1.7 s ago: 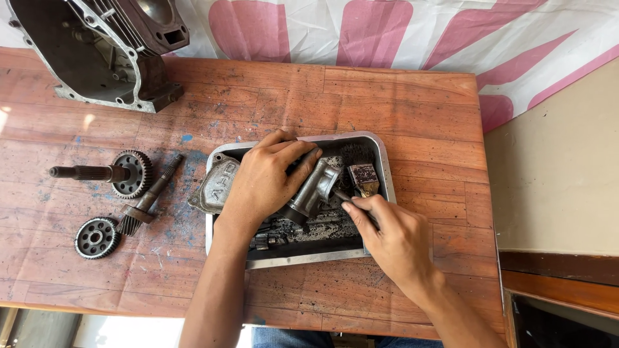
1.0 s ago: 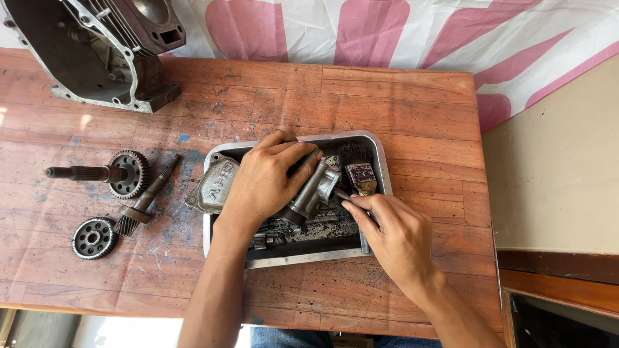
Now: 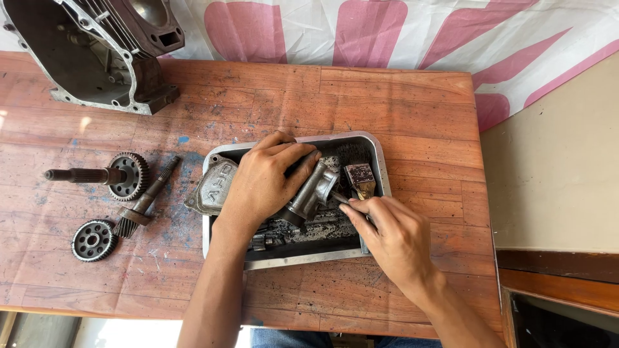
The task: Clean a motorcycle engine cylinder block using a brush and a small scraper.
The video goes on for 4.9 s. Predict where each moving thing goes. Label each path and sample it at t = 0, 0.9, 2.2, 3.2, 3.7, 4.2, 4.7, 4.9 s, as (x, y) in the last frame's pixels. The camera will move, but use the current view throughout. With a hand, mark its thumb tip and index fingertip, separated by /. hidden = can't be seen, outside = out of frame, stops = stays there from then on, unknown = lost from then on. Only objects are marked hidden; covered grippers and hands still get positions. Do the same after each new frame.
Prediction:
small thin metal scraper: (353, 205) (349, 205) (347, 199) (356, 207) (368, 202) (372, 213) stops
right hand: (354, 208)/(357, 210) (347, 206)/(349, 210) (351, 206)/(349, 207) (352, 208)/(355, 211) (368, 197)/(373, 202) (355, 214)/(357, 211) (358, 203)/(351, 202) (353, 202)/(346, 203)

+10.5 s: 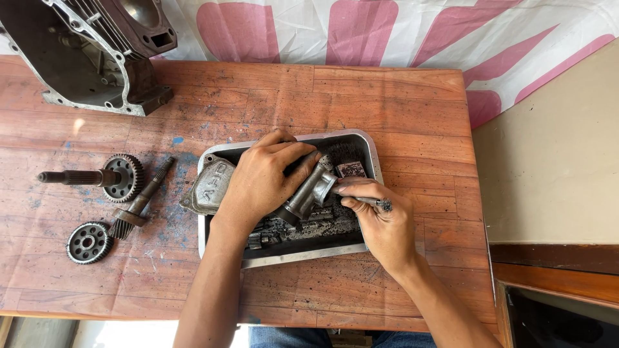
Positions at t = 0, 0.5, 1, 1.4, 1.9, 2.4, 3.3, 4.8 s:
small thin metal scraper: (363, 199) (369, 198) (365, 202) (365, 194) (364, 196) (361, 205) (360, 202) (346, 205)
left hand: (311, 162)/(310, 154) (312, 162)/(310, 154) (309, 161)/(308, 154) (311, 164)/(308, 157) (309, 162)/(309, 162) (307, 163)/(306, 165) (309, 163)/(306, 166) (303, 143)/(296, 143)
right hand: (343, 196)/(340, 194) (350, 192)/(346, 194) (345, 199)/(342, 200) (352, 194)/(345, 197) (352, 196)/(347, 199) (344, 202)/(339, 208) (345, 203)/(341, 208) (347, 211)/(342, 203)

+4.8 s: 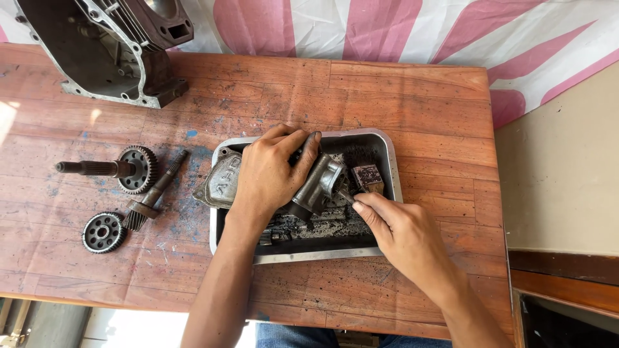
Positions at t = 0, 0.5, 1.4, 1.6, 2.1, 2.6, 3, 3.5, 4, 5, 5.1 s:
left hand: (315, 139)/(308, 139) (317, 150)/(313, 151) (320, 149)/(313, 147) (320, 154)/(315, 152) (321, 159)/(315, 156) (321, 151)/(313, 147) (319, 150)/(313, 145) (317, 149)/(310, 142) (319, 154)/(313, 148) (322, 160)/(315, 157) (322, 160)/(316, 157)
right hand: (359, 210)/(354, 201) (364, 194)/(363, 212) (357, 217)/(358, 215) (360, 209)/(359, 217) (357, 213)/(359, 219) (357, 220)/(359, 216) (360, 210)/(360, 226) (374, 213)/(364, 204) (361, 204)/(367, 216) (368, 211)/(362, 212) (367, 213)/(365, 217)

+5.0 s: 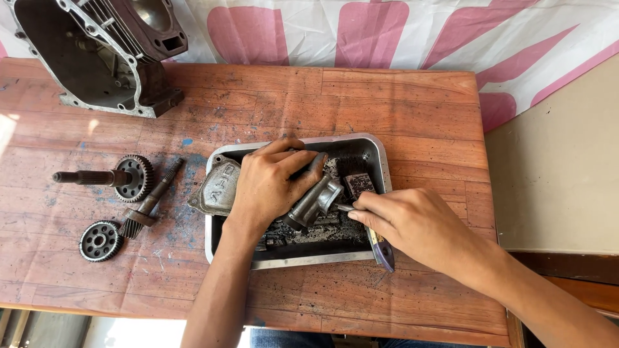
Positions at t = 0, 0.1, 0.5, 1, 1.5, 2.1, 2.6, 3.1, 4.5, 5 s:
small thin metal scraper: (355, 211) (355, 212) (352, 214) (362, 207) (360, 189) (358, 182) (364, 182) (354, 181) (355, 190) (364, 201)
left hand: (318, 165)/(312, 162) (317, 165)/(312, 162) (321, 166)/(314, 165) (315, 164)/(310, 160) (312, 152)/(304, 147) (314, 148)/(304, 150) (308, 145)/(300, 155) (308, 144)/(300, 157) (308, 148)/(298, 160) (306, 150)/(298, 149)
right hand: (363, 214)/(358, 215) (362, 215)/(361, 220) (357, 209)/(361, 220) (363, 206)/(370, 209) (371, 193)/(361, 188) (372, 193)/(357, 186) (367, 181)/(373, 185) (365, 186)/(353, 175) (355, 191)/(362, 195) (366, 200)/(372, 202)

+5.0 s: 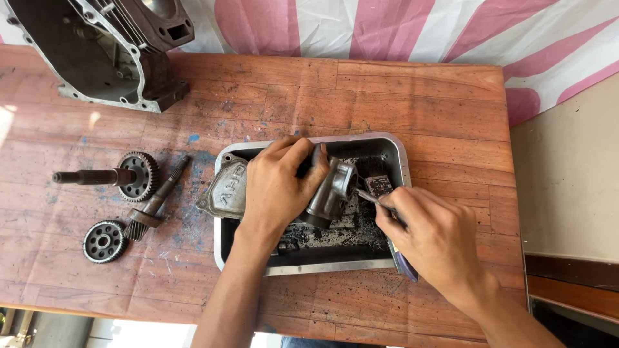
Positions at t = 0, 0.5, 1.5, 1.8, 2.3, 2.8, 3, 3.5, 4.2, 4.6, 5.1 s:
grey metal engine cylinder block: (321, 189) (327, 186) (327, 202) (322, 203) (323, 200) (316, 188) (311, 192) (318, 190) (325, 193) stops
small thin metal scraper: (382, 206) (367, 202) (415, 193) (387, 211) (391, 255) (371, 226) (371, 222) (358, 223) (366, 244) (353, 230) (362, 232)
left hand: (320, 151)/(312, 149) (351, 234)/(335, 161) (340, 253)/(330, 199) (335, 251)/(322, 217) (327, 251)/(337, 207) (338, 229)/(312, 182) (341, 228)/(313, 176) (340, 232)/(327, 185) (343, 243)/(347, 202) (341, 233)/(340, 195) (345, 239)/(344, 200)
right hand: (384, 204)/(391, 207) (374, 203)/(376, 203) (409, 195)/(410, 202) (384, 211)/(371, 211) (401, 260)/(402, 252) (384, 236)/(373, 217) (384, 230)/(369, 216) (370, 222)/(353, 221) (365, 253)/(358, 242) (367, 238)/(359, 230) (370, 238)/(370, 230)

